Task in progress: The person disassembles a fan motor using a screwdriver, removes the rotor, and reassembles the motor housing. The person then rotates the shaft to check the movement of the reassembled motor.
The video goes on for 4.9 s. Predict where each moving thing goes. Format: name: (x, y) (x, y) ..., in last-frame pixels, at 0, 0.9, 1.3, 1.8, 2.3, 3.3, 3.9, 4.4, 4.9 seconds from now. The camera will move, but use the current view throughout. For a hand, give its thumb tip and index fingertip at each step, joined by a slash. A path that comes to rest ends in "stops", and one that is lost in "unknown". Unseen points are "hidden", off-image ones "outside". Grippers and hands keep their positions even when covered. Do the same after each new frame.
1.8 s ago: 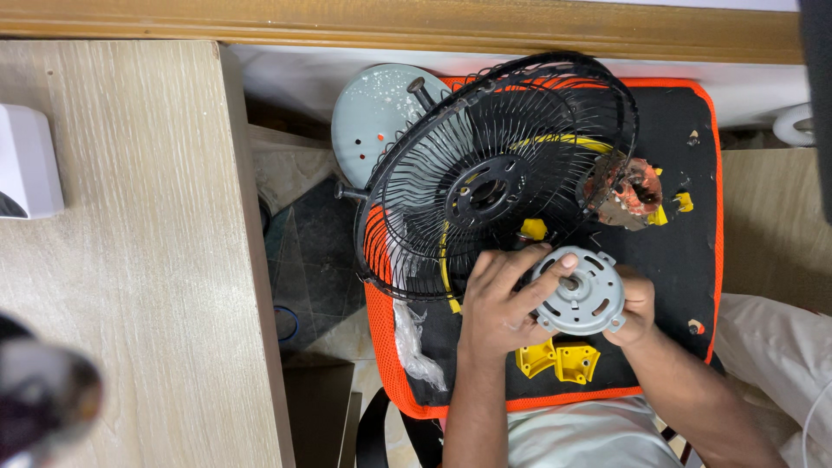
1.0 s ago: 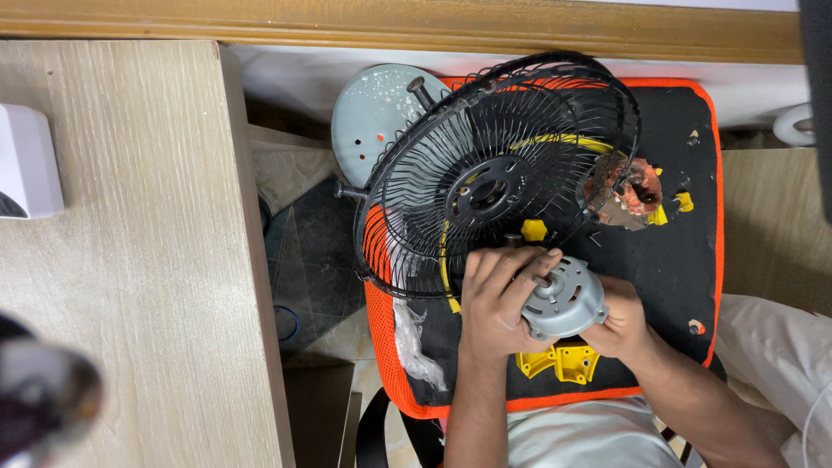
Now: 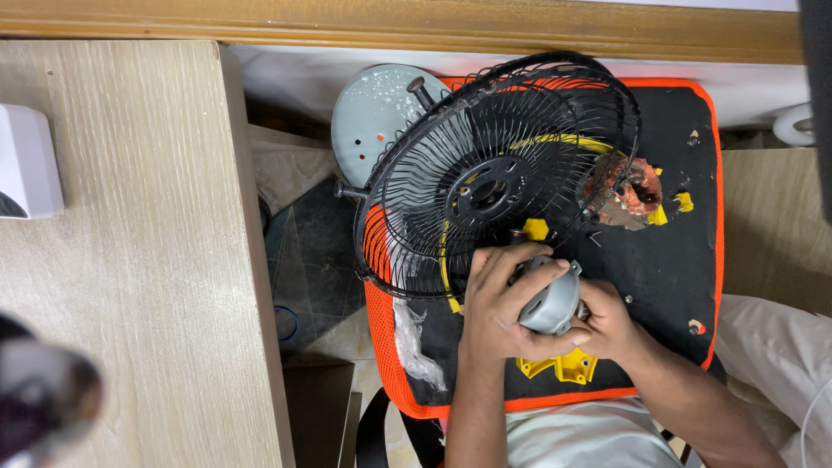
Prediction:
grey metal motor housing: (551, 296) (547, 285) (563, 296) (555, 290) (537, 287) (535, 286) (529, 278) (540, 288) (529, 280)
metal motor rotor with shaft: hidden hidden hidden (591, 314) (585, 309) (574, 297) (564, 285) (573, 295) (562, 297)
left hand: (593, 338)/(563, 265) (598, 308)/(550, 248) (593, 337)/(592, 296) (576, 311)/(574, 284) (553, 306)/(548, 276) (549, 306)/(548, 275) (543, 289)/(536, 262) (556, 310)/(552, 277) (541, 293)/(536, 265)
right hand: (556, 315)/(551, 289) (555, 315)/(571, 294) (581, 317)/(564, 285) (559, 318)/(573, 301) (575, 296)/(537, 281) (551, 313)/(549, 278) (545, 307)/(551, 266) (550, 316)/(546, 278) (537, 305)/(546, 281)

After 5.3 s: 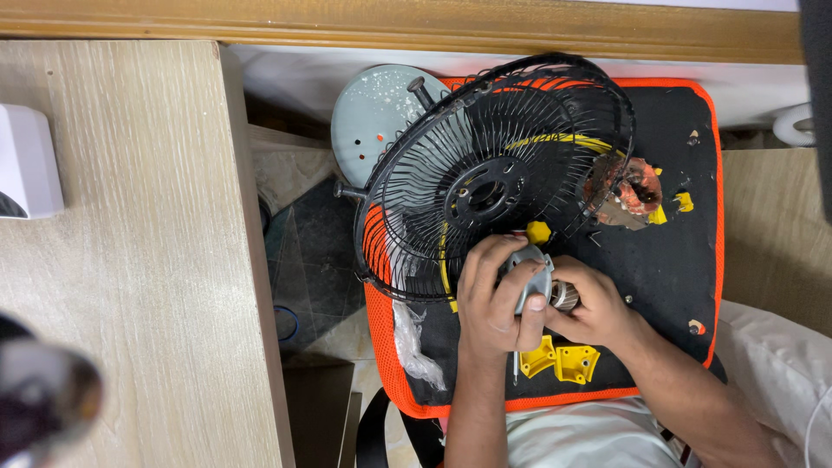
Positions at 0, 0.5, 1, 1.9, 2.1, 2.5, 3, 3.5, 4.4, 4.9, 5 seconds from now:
grey metal motor housing: (529, 279) (534, 281) (543, 290) (541, 303) (541, 303) (540, 292) (542, 287) (549, 288) (525, 277) (535, 275) (534, 275)
metal motor rotor with shaft: (564, 295) (569, 290) (577, 302) (578, 319) (577, 321) (572, 313) (579, 295) (581, 301) (548, 314) (566, 302) (566, 302)
left hand: (545, 292)/(538, 262) (554, 293)/(542, 265) (569, 309)/(556, 275) (560, 322)/(552, 290) (558, 320)/(550, 289) (557, 309)/(549, 276) (557, 304)/(551, 274) (567, 309)/(557, 277) (527, 285)/(531, 261) (533, 275)/(540, 252) (531, 272)/(540, 251)
right hand: (535, 308)/(546, 276) (544, 303)/(540, 282) (550, 313)/(545, 280) (548, 334)/(551, 299) (547, 332)/(558, 297) (546, 308)/(557, 295) (559, 312)/(542, 281) (543, 316)/(553, 282) (532, 320)/(534, 281) (546, 318)/(527, 279) (547, 319)/(530, 280)

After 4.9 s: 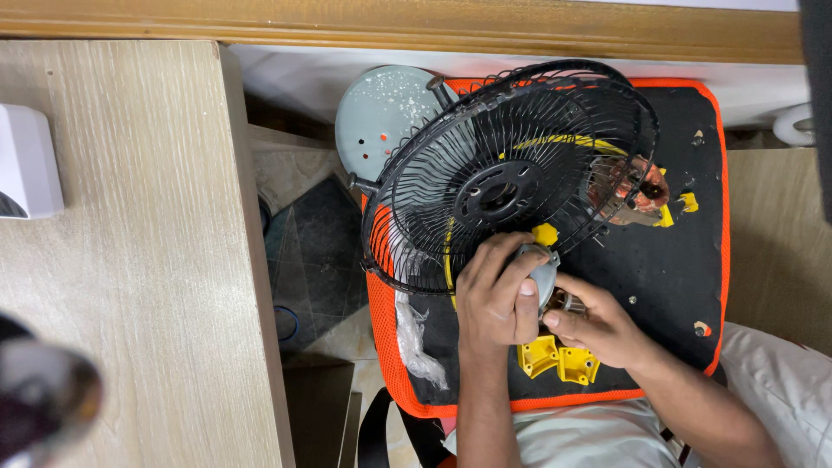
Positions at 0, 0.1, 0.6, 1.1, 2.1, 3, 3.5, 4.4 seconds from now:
grey metal motor housing: (536, 276) (534, 275) (539, 279) (558, 307) (568, 291) (568, 281) (549, 269) (543, 266)
metal motor rotor with shaft: (566, 303) (565, 303) (567, 313) (578, 313) (599, 312) (602, 304) (573, 308) (556, 311)
left hand: (533, 276)/(540, 253) (532, 272)/(540, 252) (562, 293)/(546, 255) (582, 345)/(580, 287) (591, 319)/(600, 282) (601, 311)/(595, 276) (566, 281)/(566, 251) (555, 268)/(558, 242)
right hand: (545, 319)/(527, 280) (547, 320)/(530, 280) (543, 319)/(539, 288) (579, 326)/(550, 294) (564, 324)/(568, 309) (577, 315)/(572, 298) (545, 302)/(550, 288) (537, 308)/(546, 294)

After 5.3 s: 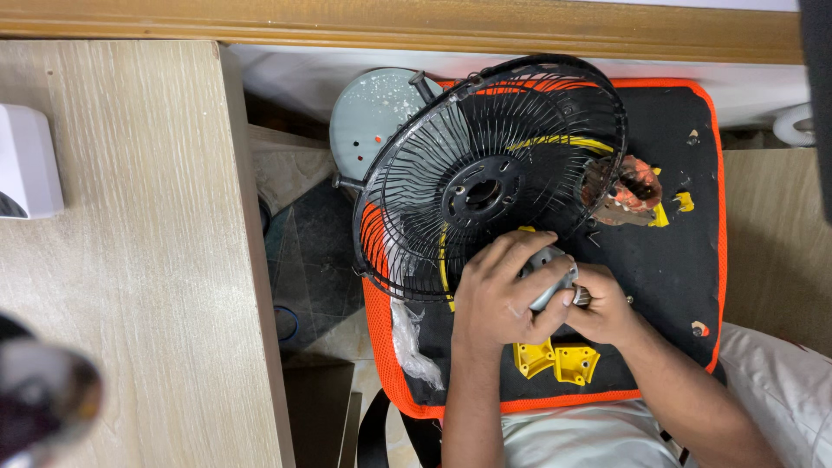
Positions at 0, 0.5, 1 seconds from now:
metal motor rotor with shaft: (580, 296) (551, 310) (566, 305)
left hand: (571, 289)/(566, 266) (541, 267)/(545, 250) (534, 263)/(544, 248)
right hand: (549, 300)/(548, 291) (534, 308)/(539, 293) (540, 307)/(534, 289)

